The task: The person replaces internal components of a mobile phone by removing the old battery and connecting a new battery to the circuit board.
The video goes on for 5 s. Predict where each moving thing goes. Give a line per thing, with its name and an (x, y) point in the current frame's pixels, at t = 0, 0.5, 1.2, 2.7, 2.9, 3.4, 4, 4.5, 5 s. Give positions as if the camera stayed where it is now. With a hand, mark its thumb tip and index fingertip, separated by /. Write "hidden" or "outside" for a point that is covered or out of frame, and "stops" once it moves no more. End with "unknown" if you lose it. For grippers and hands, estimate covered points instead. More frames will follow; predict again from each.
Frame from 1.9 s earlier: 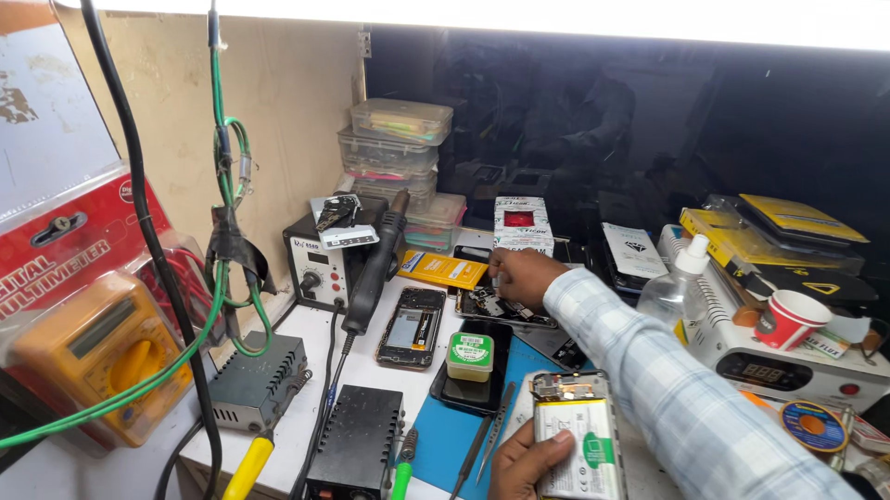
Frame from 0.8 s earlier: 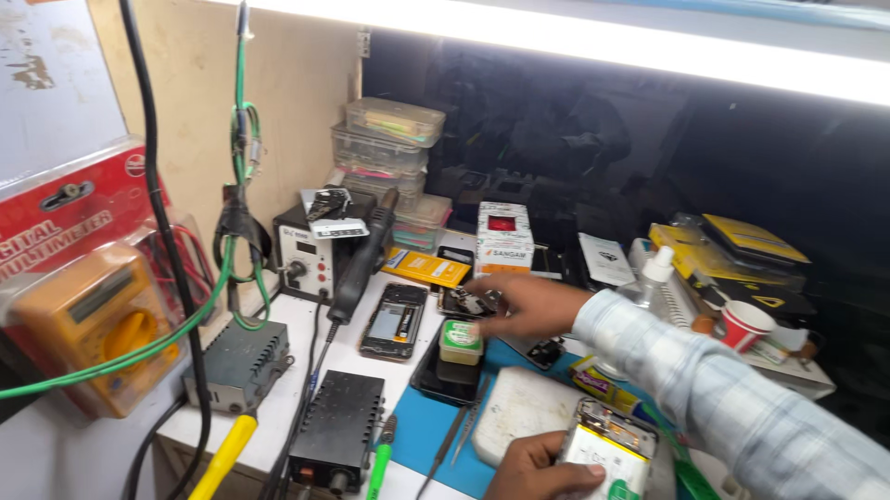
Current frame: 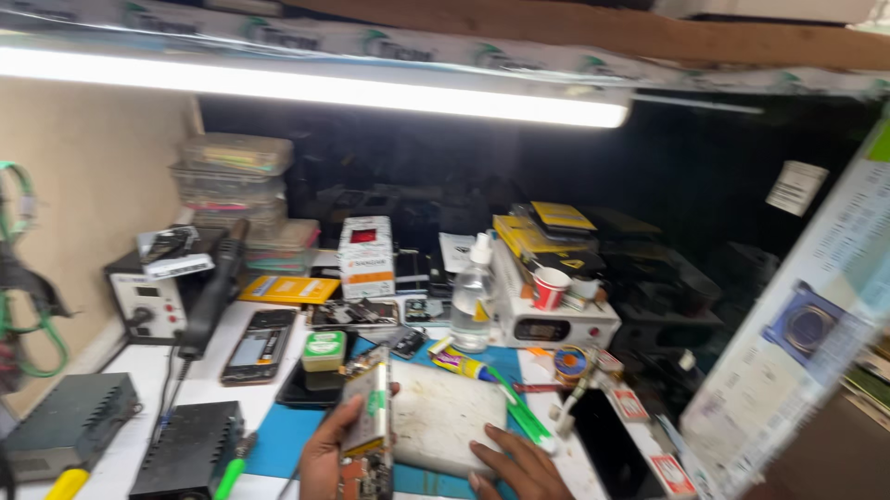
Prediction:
opened phone with white battery: (367, 431) (337, 472) outside (395, 409) (408, 388) (406, 389) (428, 409) stops
white foam block: (434, 414) (431, 415) (488, 300) (461, 436) stops
small green circuit board: hidden hidden (396, 367) (453, 341) (465, 352) (466, 342) (480, 342) (481, 332) (475, 332)
left hand: (350, 402)/(375, 381) (328, 445)/(340, 421) (334, 471)/(339, 450) (383, 392)/(389, 379) (397, 361)/(402, 358) (399, 363)/(405, 366) (430, 381)/(438, 374) (431, 384)/(439, 375) (438, 387)/(441, 383)
right hand: (476, 483)/(478, 449) (491, 470)/(489, 428) (548, 374)/(551, 355) (439, 345)/(453, 326) (460, 350)/(459, 345) (472, 351)/(474, 334) (500, 350)/(498, 342) (487, 355)/(488, 329) (488, 352)/(481, 336)

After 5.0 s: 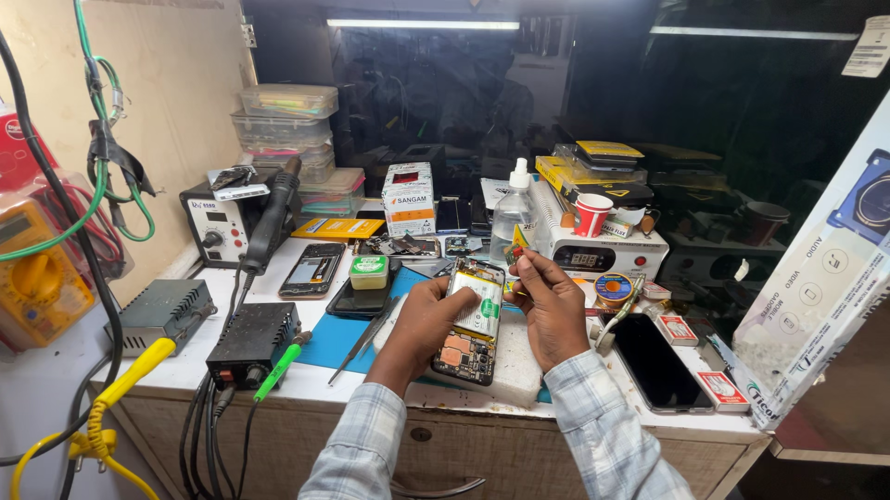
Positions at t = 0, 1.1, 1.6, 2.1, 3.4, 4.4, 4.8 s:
small green circuit board: (515, 257) (490, 267) (484, 271) (484, 268) (483, 269) (483, 270) (480, 278)
left hand: (474, 296)/(478, 297) (486, 306)/(490, 306) (484, 304)/(488, 304) (483, 303)/(486, 304) (483, 302)/(485, 303) (484, 296)/(488, 303) (474, 274)/(483, 302)
right hand: (526, 265)/(519, 253) (504, 274)/(505, 260) (499, 278)/(498, 264) (499, 275)/(498, 261) (498, 277)/(499, 263) (496, 278)/(494, 269) (491, 282)/(490, 272)

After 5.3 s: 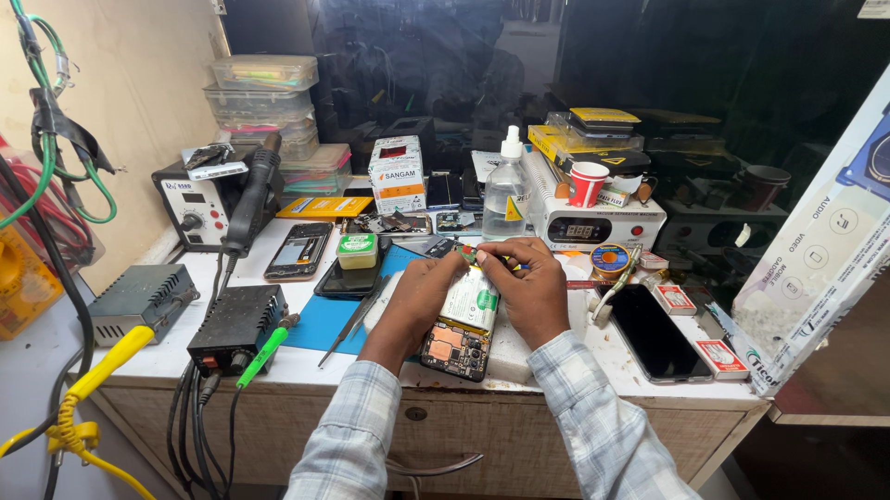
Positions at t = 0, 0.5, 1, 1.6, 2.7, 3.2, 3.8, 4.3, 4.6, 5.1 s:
small green circuit board: (469, 254) (471, 252) (472, 254) (481, 239) (475, 236) (465, 241) (465, 239) (463, 245) stops
right hand: (483, 257)/(481, 248) (487, 260)/(487, 247) (486, 261)/(484, 251) (497, 245)/(497, 243) (494, 239)/(494, 222) (483, 246)/(479, 233) stops

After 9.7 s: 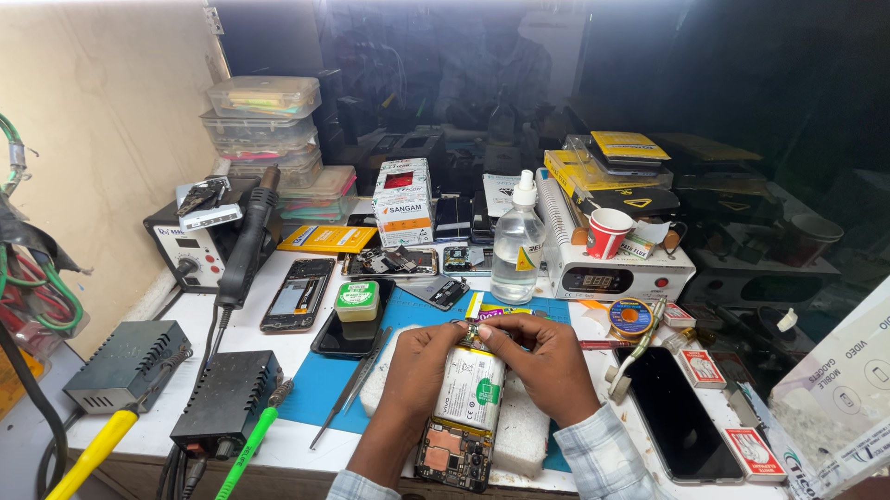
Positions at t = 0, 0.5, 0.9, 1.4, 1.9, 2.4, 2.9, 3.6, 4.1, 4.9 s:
left hand: (461, 324)/(476, 350) (463, 324)/(482, 343) (459, 342)/(470, 357) (462, 333)/(477, 352) (467, 329)/(482, 349) (465, 327)/(480, 346) (460, 337)/(476, 348) (457, 334)/(477, 349) (459, 321)/(482, 338) (456, 322)/(479, 349)
right hand: (487, 337)/(481, 325) (489, 336)/(482, 330) (489, 335)/(481, 329) (487, 336)/(480, 329) (487, 337)/(480, 328) (487, 336)/(480, 328) (489, 331)/(484, 326) (485, 331)/(486, 316) (486, 333)/(472, 327) (493, 331)/(489, 344)

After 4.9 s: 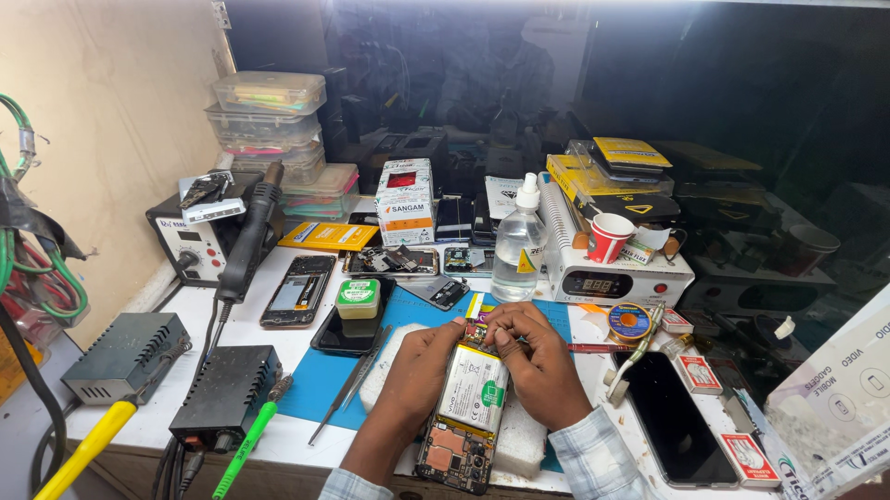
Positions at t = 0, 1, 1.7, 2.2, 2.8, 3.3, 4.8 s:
right hand: (495, 333)/(490, 345) (485, 338)/(482, 330) stops

